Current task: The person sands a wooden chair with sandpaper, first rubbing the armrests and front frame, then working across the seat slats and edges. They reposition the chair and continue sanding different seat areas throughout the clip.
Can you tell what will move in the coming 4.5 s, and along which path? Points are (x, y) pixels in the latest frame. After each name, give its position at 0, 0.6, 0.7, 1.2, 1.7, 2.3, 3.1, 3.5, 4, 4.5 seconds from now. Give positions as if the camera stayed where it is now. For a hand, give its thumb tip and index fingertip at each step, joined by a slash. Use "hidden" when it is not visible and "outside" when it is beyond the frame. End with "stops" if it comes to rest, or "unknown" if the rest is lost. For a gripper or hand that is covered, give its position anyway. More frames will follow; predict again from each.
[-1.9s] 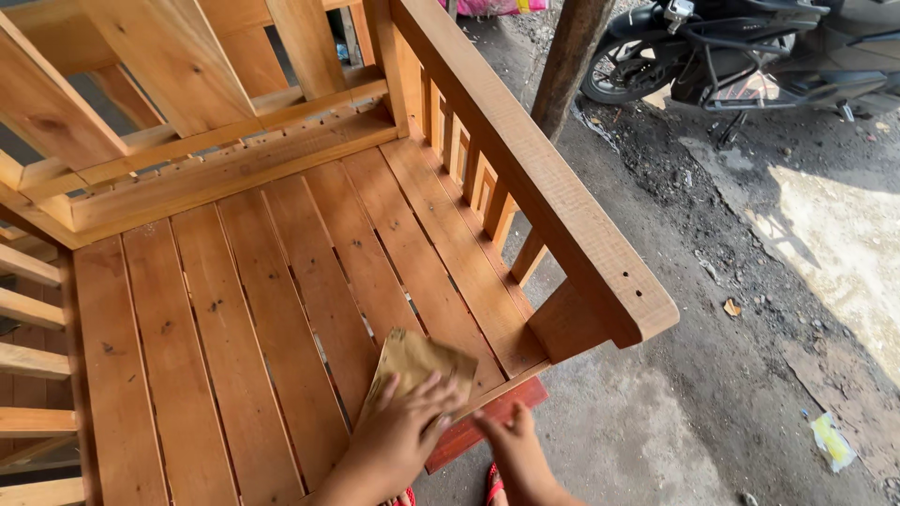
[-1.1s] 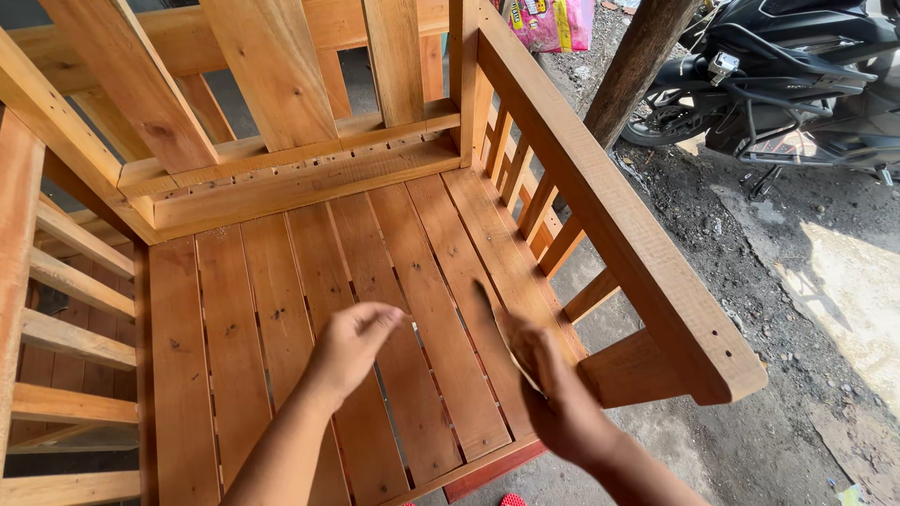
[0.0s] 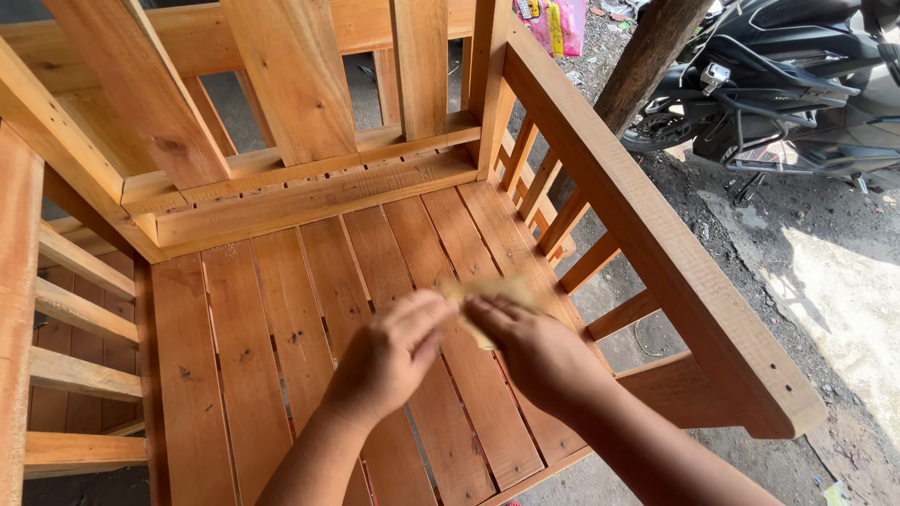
sandpaper sheet: (492, 306) (519, 337) (500, 284) (499, 320) (466, 216) (491, 262) (495, 238) (524, 330) (497, 222) (533, 343)
left hand: (444, 335)/(448, 310) (401, 324)/(385, 292) (404, 322)/(387, 290) (405, 322)/(387, 289) (406, 320)/(389, 287) (405, 322)/(387, 289) (407, 324)/(389, 290) (406, 322)/(388, 289) stops
right hand: (491, 336)/(467, 304) (491, 373)/(492, 325) (470, 311)/(468, 270) (470, 360)/(466, 313) (436, 240)/(433, 206) (463, 292)/(460, 253) (464, 264)/(466, 229) (502, 369)/(496, 323) (467, 246)/(468, 214) (509, 379)/(499, 333)

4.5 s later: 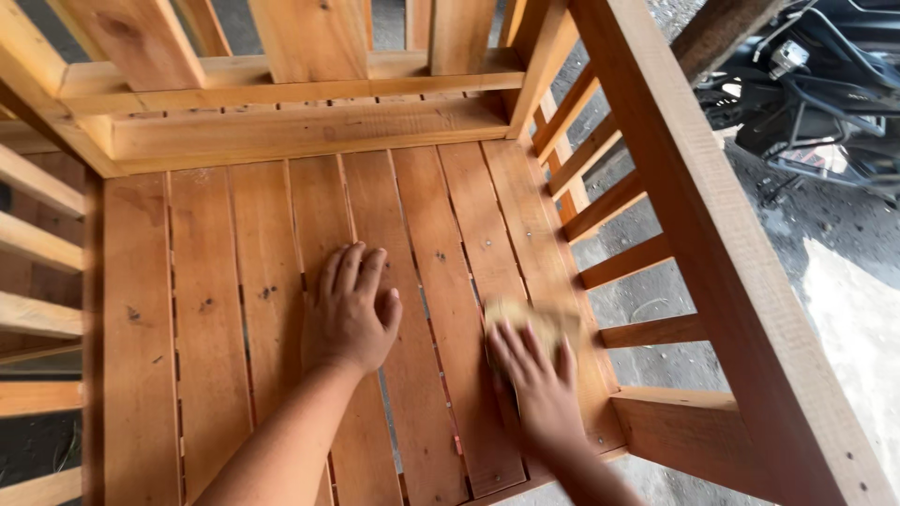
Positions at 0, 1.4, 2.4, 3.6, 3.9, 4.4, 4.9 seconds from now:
sandpaper sheet: (532, 344) (441, 362) (421, 267) (418, 330) (433, 359) (433, 359) (412, 227)
left hand: (391, 292)/(376, 252) (312, 372)/(274, 328) (313, 359)/(276, 318) (296, 368)/(263, 325) (300, 366)/(267, 323) stops
right hand: (497, 380)/(495, 328) (422, 415)/(401, 368) (384, 304)/(382, 252) (377, 367)/(383, 315) (396, 400)/(401, 346) (397, 398)/(400, 346) (373, 252)/(381, 209)

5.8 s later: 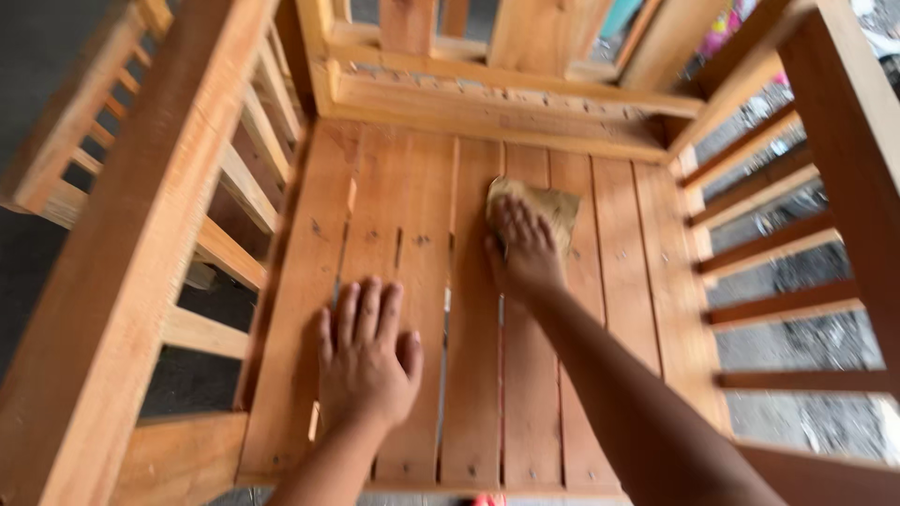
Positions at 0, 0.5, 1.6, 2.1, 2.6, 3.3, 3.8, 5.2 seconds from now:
sandpaper sheet: (532, 221) (528, 304) (607, 357) (539, 248) (458, 350) (386, 406) (392, 265) (389, 298)
left hand: (411, 334)/(392, 283) (397, 329)/(381, 280) (391, 331)/(375, 281) (405, 333)/(386, 284) (401, 378)/(431, 328) (446, 433)/(440, 380) (442, 271)/(447, 232) (439, 315)/(446, 277)
right hand: (491, 241)/(503, 199) (483, 326)/(497, 281) (564, 376)/(581, 330) (495, 279)/(494, 249) (438, 399)/(431, 376) (492, 276)/(514, 236) (490, 274)/(510, 233) (484, 275)/(506, 234)

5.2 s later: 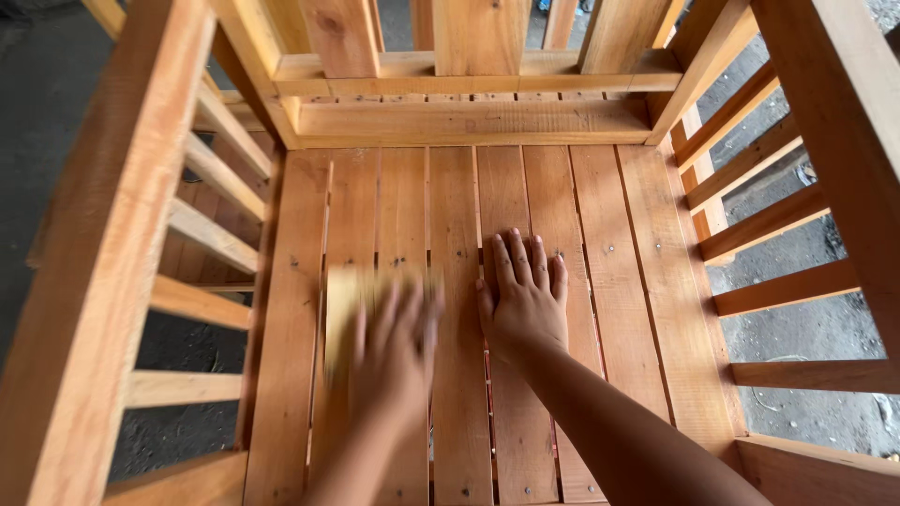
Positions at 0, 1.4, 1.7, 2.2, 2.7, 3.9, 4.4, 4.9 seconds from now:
sandpaper sheet: (380, 320) (411, 404) (408, 228) (419, 452) (403, 223) (404, 224) (349, 433) (342, 221)
left hand: (434, 332)/(438, 291) (471, 410)/(472, 357) (468, 218)/(463, 181) (487, 464)/(486, 405) (462, 209)/(455, 174) (466, 220)/(464, 181) (411, 435)/(411, 382) (397, 213)/(388, 177)
right hand: (481, 283)/(500, 236) (518, 262)/(529, 222) (514, 269)/(526, 226) (514, 261)/(525, 219) (515, 268)/(526, 223) (514, 265)/(524, 222) (475, 265)/(535, 224) (479, 264)/(541, 222)

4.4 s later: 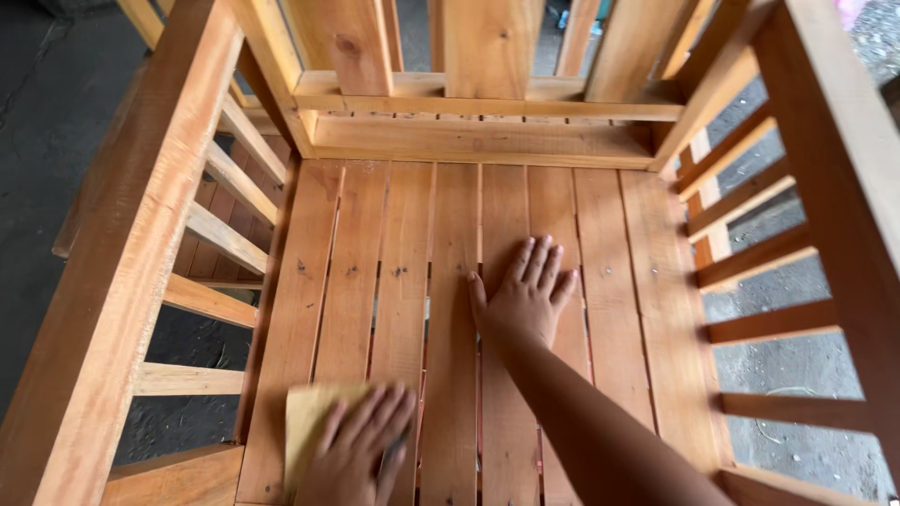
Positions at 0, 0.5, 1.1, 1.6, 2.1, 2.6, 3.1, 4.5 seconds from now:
sandpaper sheet: (342, 439) (349, 228) (306, 387) (330, 281) (327, 337) (321, 338) (314, 294) (331, 245)
left hand: (403, 444)/(406, 392) (403, 223)/(397, 187) (371, 381)/(370, 332) (391, 267)/(385, 225) (389, 329)/(388, 284) (383, 344)/(383, 299) (375, 286)/(370, 246) (365, 236)/(348, 213)

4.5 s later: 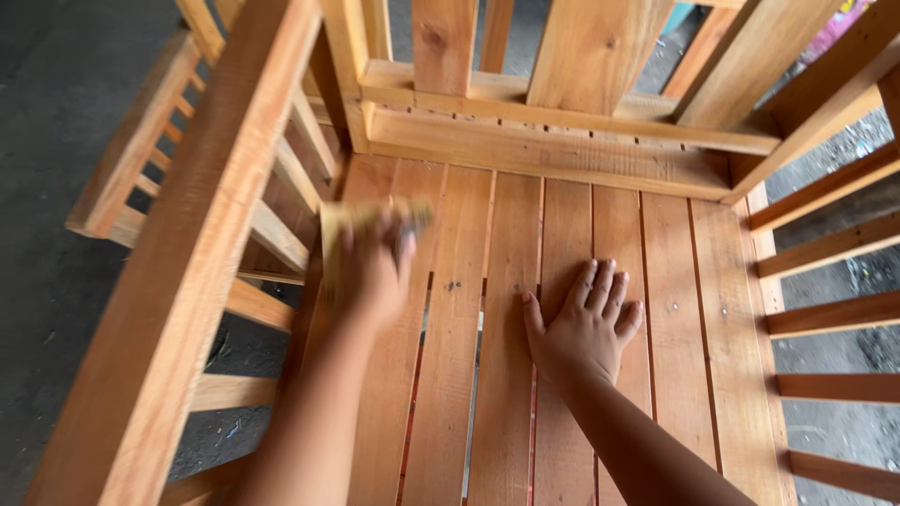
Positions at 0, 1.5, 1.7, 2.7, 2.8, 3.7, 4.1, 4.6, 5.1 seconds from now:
sandpaper sheet: (368, 246) (342, 438) (349, 377) (346, 412) (359, 327) (355, 248) (351, 281) (363, 238) (355, 242)
left hand: (406, 240)/(388, 213) (383, 460)/(384, 414) (389, 395)/(392, 351) (380, 435)/(390, 394) (393, 338)/(381, 294) (375, 254)/(367, 227) (359, 292)/(341, 264) (373, 250)/(363, 225) (365, 245)/(352, 230)

